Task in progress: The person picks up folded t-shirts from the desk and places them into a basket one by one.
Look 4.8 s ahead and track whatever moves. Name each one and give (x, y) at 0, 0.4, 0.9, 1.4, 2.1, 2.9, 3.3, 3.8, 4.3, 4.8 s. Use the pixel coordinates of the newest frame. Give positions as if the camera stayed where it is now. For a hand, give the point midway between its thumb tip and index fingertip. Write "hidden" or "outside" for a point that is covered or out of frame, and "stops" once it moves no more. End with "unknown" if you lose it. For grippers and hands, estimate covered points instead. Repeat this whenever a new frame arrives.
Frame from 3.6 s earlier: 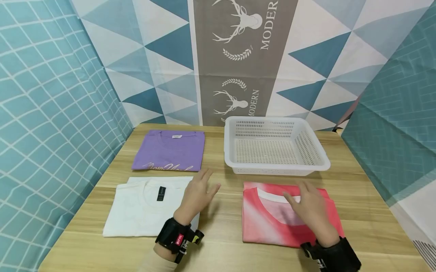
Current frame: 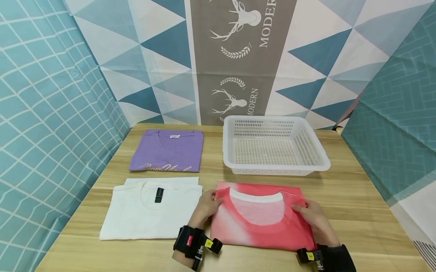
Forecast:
folded pink tie-dye t-shirt: (261, 215) (253, 215) (247, 214) (245, 213) (245, 213) (247, 207) (249, 200) (254, 191) (264, 180) (270, 169)
left hand: (218, 197) (211, 196) (204, 195) (201, 195) (204, 193) (204, 193) (202, 189) (206, 179) (213, 168) (219, 158)
right hand: (292, 206) (285, 205) (278, 204) (274, 204) (276, 202) (282, 202) (286, 197) (293, 190) (306, 177) (314, 166)

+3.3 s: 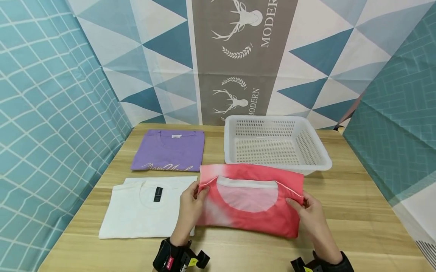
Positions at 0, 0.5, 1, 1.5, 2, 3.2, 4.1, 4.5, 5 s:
folded pink tie-dye t-shirt: (250, 199) (255, 190) (265, 179) (272, 168) (279, 159) (285, 136) (279, 137) (277, 139) (276, 143)
left hand: (203, 188) (207, 178) (215, 168) (220, 157) (227, 147) (236, 126) (238, 127) (238, 132) (241, 139)
right hand: (287, 197) (294, 190) (308, 177) (315, 166) (324, 155) (330, 126) (316, 127) (311, 129) (307, 136)

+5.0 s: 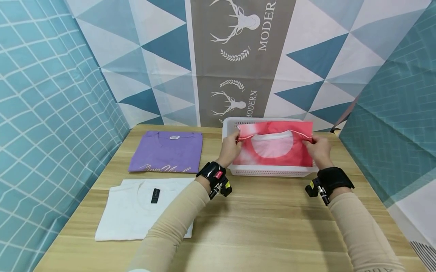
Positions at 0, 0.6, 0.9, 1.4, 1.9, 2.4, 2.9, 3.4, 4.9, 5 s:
folded pink tie-dye t-shirt: (274, 144) (272, 147) (272, 148) (271, 149) (271, 150) (268, 152) stops
left hand: (239, 141) (239, 143) (240, 144) (240, 144) (242, 147) (241, 147) (242, 145) (241, 143) (123, 204) (110, 211)
right hand: (304, 138) (301, 143) (299, 145) (296, 147) (294, 149) (295, 150) (297, 148) (294, 144) (201, 203) (197, 209)

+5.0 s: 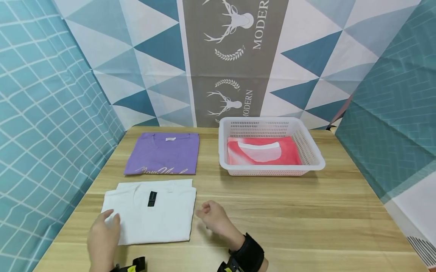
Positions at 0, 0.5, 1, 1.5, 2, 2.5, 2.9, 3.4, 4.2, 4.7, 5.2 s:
folded white t-shirt: (146, 212) (146, 213) (147, 212) (164, 210) (184, 211) (204, 213) (214, 213) (229, 215) (232, 216) stops
left hand: (106, 216) (85, 238) (87, 238) (111, 230) (136, 231) (154, 231) (166, 230) (179, 236) (189, 205) (193, 200) (192, 200)
right hand: (194, 211) (183, 219) (183, 226) (197, 225) (221, 223) (246, 226) (256, 228) (273, 231) (267, 209) (262, 204) (263, 202)

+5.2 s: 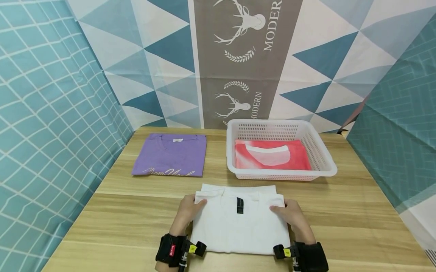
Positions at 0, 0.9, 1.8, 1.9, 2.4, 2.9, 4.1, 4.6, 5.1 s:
folded white t-shirt: (240, 219) (241, 218) (243, 215) (244, 214) (246, 211) (250, 205) (270, 184) (276, 174) (279, 166)
left hand: (199, 202) (200, 199) (202, 202) (201, 202) (200, 200) (202, 195) (220, 174) (223, 164) (225, 154)
right hand: (272, 206) (273, 205) (279, 208) (280, 209) (282, 208) (289, 202) (315, 184) (320, 174) (324, 164)

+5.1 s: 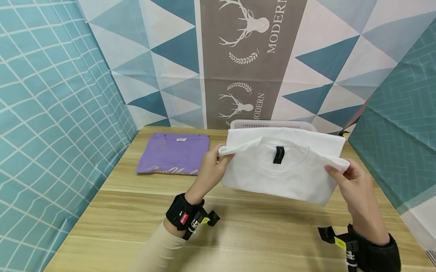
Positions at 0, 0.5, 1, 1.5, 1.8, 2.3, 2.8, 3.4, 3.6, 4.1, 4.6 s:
folded white t-shirt: (281, 164) (285, 156) (288, 150) (289, 145) (289, 142) (289, 137) (287, 138) (283, 147) (283, 148) (282, 152) (280, 152)
left hand: (230, 152) (234, 144) (238, 138) (240, 134) (243, 130) (246, 125) (247, 126) (247, 136) (247, 137) (247, 143) (247, 145)
right hand: (326, 163) (331, 156) (334, 148) (336, 141) (336, 137) (332, 130) (328, 129) (320, 141) (320, 143) (316, 148) (313, 149)

